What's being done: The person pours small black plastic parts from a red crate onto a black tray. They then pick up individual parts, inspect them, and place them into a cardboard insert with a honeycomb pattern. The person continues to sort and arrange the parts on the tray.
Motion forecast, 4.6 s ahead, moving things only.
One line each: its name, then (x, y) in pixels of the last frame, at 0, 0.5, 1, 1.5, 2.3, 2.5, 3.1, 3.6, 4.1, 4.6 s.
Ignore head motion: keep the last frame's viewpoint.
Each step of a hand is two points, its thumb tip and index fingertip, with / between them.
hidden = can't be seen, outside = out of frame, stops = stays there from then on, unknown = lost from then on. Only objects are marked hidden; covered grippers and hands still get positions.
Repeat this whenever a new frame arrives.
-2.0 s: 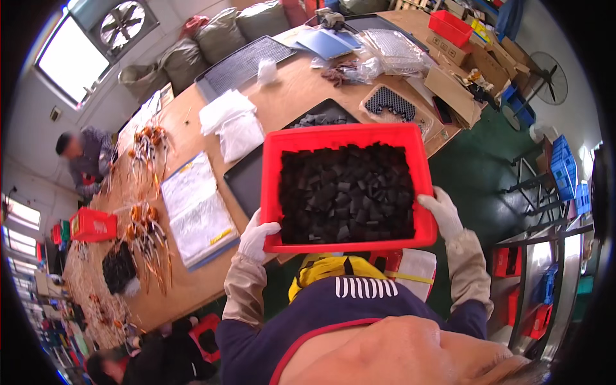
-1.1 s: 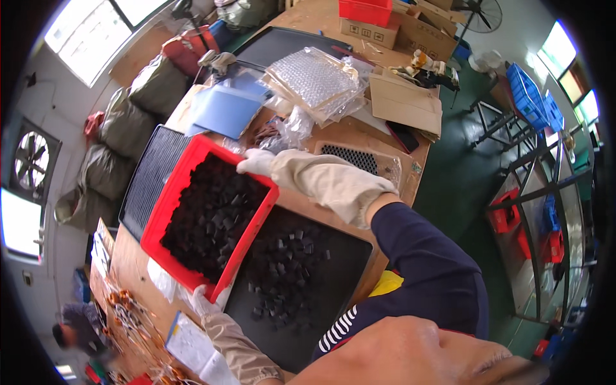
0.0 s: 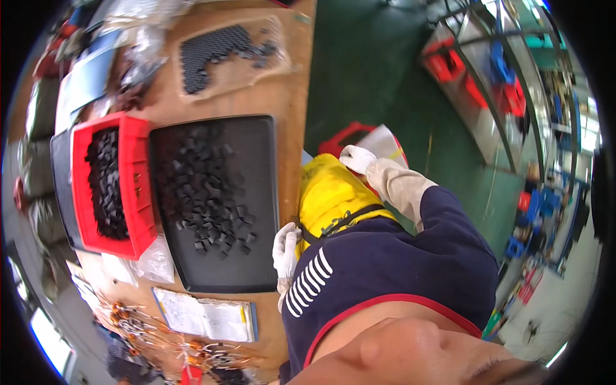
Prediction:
red plastic stool with white pad: (364, 150) (367, 155) (358, 164) (351, 177) (331, 160) hidden hidden hidden hidden hidden
left hand: (289, 233)/(289, 225) (265, 211)/(262, 202) (311, 134)/(299, 121) (311, 130)/(303, 123) (312, 128)/(306, 116) (314, 119)/(310, 102) (305, 213)/(301, 211) (330, 249)/(326, 248) (330, 235)/(325, 234) (306, 228)/(300, 220)
right hand: (340, 159)/(342, 156) (362, 168)/(363, 167) (378, 141)/(385, 142) (359, 150)/(366, 150) (316, 162)/(323, 161) (317, 145)/(322, 142) (343, 118)/(340, 115) (354, 155)/(352, 152) (359, 147)/(356, 144) (292, 113)/(285, 105)

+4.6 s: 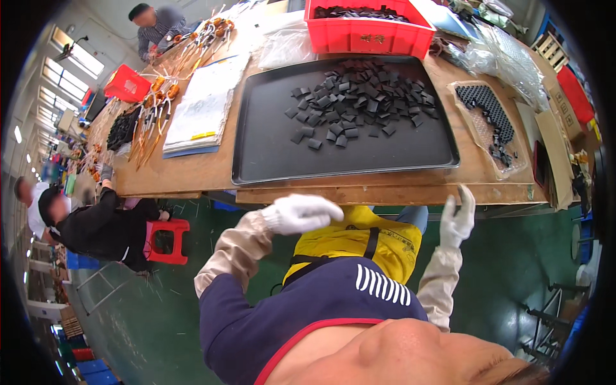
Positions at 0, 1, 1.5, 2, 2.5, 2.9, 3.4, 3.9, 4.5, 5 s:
large black tray: (345, 119) (349, 121) (353, 121) (363, 121) (365, 124) (379, 118) stops
left hand: (324, 218)/(335, 211) (352, 125)/(351, 86) (252, 129)/(239, 115) (259, 135)/(252, 122) (274, 110)/(274, 96) (413, 112)/(419, 103) (428, 178)/(442, 165) (453, 97)/(451, 88) (462, 87)/(456, 85) (471, 80)/(468, 80)
right hand: (453, 198)/(462, 187) (448, 141)/(458, 130) (449, 132)/(457, 133) (462, 134)/(469, 134) (492, 151)/(497, 146) (509, 178)/(523, 173) (490, 144)/(493, 143) (497, 147)/(499, 145) (510, 167)/(504, 175) (516, 166)/(515, 166)

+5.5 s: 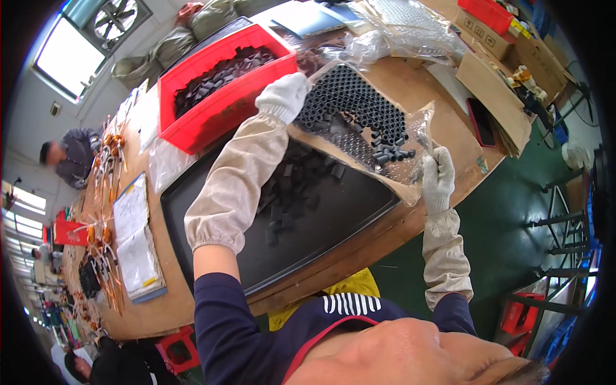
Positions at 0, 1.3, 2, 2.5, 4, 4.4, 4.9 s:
large black tray: (277, 210) (250, 213) (273, 200) (268, 201) stops
cardboard sheet with honeycomb of dark tubes: (361, 125) (305, 154) (341, 126) (338, 128) (325, 142) stops
left hand: (304, 85)/(302, 86) (193, 253)/(185, 234) (221, 217)/(213, 198) (290, 175)/(279, 154) (247, 178)/(257, 171) (229, 311)/(241, 283) outside
right hand: (427, 156)/(423, 151) (273, 183)/(262, 159) (293, 146)/(289, 123) (318, 162)/(313, 137) (291, 170)/(289, 153) (380, 169)/(342, 165) (316, 217)/(311, 216)

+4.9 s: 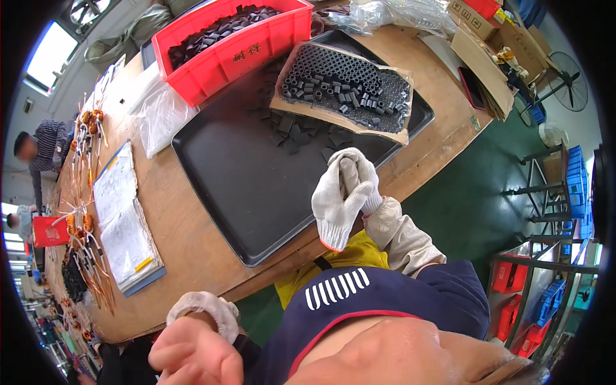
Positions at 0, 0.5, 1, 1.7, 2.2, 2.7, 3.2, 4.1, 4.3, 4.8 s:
left hand: (260, 379)/outside outside outside (256, 360)/(232, 338) (334, 215)/(333, 201) (313, 194)/(301, 149) (290, 199)/(287, 163) (278, 133)/(285, 127) (262, 137)/(268, 127) (259, 147)/(260, 145)
right hand: (340, 160)/(333, 161) (341, 160)/(333, 160) (340, 159)/(333, 160) (355, 148)/(344, 147) (363, 145)/(345, 134) (308, 194)/(307, 185) (295, 200)/(291, 190) (285, 240)/(291, 233) (306, 202)/(312, 197) (317, 98)/(314, 90)

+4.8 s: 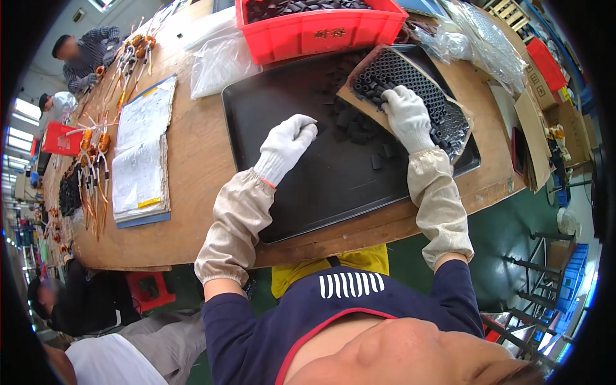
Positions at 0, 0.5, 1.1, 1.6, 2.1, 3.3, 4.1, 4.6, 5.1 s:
small dark tube: (385, 99) (328, 140) (328, 151) (334, 148) (328, 155) hidden hidden hidden hidden
small black sleeve: (317, 126) (323, 142) (322, 155) (328, 154) (327, 155) hidden hidden hidden hidden
small dark tube: hidden hidden hidden hidden hidden hidden (406, 123) (385, 115) (352, 134)
small black sleeve: hidden hidden hidden hidden hidden hidden hidden (336, 130) (346, 138)
left hand: (311, 129)/(313, 127) (320, 150)/(321, 138) (327, 163)/(327, 155) (321, 160)/(323, 153) (322, 157)/(327, 156) (268, 233)/(275, 218) (329, 149)/(330, 131) (332, 139)/(329, 132) (344, 147)/(342, 137)
right hand: (383, 104)/(382, 95) (338, 147)/(329, 137) (346, 160)/(329, 149) (340, 153)/(343, 142) (336, 161)/(333, 149) (337, 149)/(335, 135) (409, 121)/(408, 114) (386, 123)/(382, 109) (355, 142)/(351, 133)

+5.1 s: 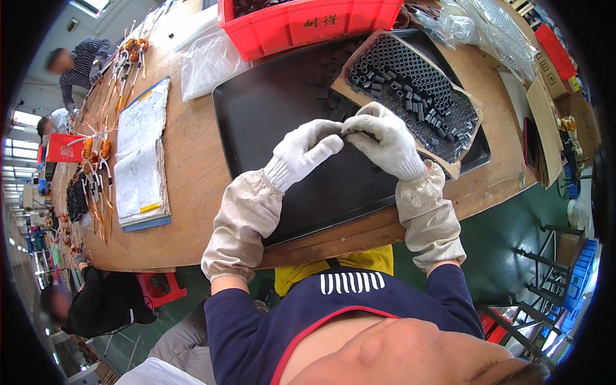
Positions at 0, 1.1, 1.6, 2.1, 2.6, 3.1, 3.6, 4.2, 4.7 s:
small dark tube: (346, 132) (341, 136) (295, 177) (269, 224) (268, 228) hidden hidden hidden hidden
small black sleeve: (341, 136) (338, 137) (295, 177) (269, 224) (268, 228) hidden hidden hidden hidden
small black sleeve: hidden hidden hidden hidden hidden (337, 115) (350, 122) (355, 123) (358, 128)
small dark tube: hidden hidden hidden hidden hidden (380, 98) (357, 122) (401, 93) hidden
left hand: (340, 144)/(338, 132) (336, 144)/(341, 138) (295, 185)/(295, 172) (267, 235)/(268, 213) (280, 191)/(282, 170) (337, 124)/(334, 108) (351, 129)/(347, 121) (348, 128)/(350, 123) (348, 135)/(351, 124)
right hand: (351, 139)/(346, 129) (349, 141)/(347, 132) (372, 114)/(373, 104) (376, 105)/(376, 97) (376, 106)/(377, 98) (384, 104)/(385, 97) (362, 129)/(359, 118) (401, 97)/(404, 91) (399, 99)/(406, 93)

